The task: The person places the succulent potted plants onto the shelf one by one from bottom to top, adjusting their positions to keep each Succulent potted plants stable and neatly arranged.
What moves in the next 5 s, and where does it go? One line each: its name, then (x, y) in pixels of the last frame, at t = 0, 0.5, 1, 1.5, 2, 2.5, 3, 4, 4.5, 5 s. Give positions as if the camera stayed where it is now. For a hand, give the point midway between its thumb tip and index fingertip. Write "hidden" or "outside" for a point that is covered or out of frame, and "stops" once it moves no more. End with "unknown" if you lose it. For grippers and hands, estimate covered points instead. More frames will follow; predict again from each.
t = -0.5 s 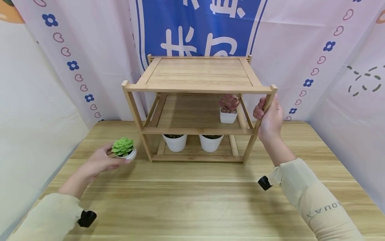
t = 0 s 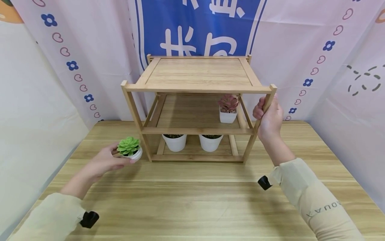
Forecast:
green succulent in round white pot: (130, 149) (132, 150) (135, 151) (142, 150) (149, 146) (153, 143) (158, 137) (169, 129) (172, 125) (175, 120)
left hand: (125, 152) (127, 153) (129, 152) (134, 150) (142, 147) (147, 144) (152, 138) (164, 131) (166, 126) (170, 122)

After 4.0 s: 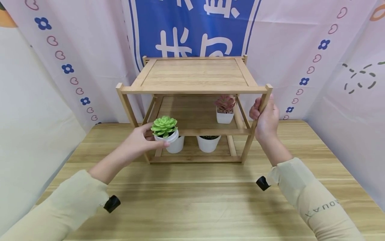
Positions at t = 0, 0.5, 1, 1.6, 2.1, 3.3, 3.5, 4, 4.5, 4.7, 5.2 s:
green succulent in round white pot: (165, 131) (169, 126) (172, 121) (169, 114) (167, 110) (171, 107) stops
left hand: (161, 133) (163, 128) (167, 123) (161, 112) (163, 112) (167, 109) (167, 110) (166, 109) (166, 111) (164, 111) (159, 109)

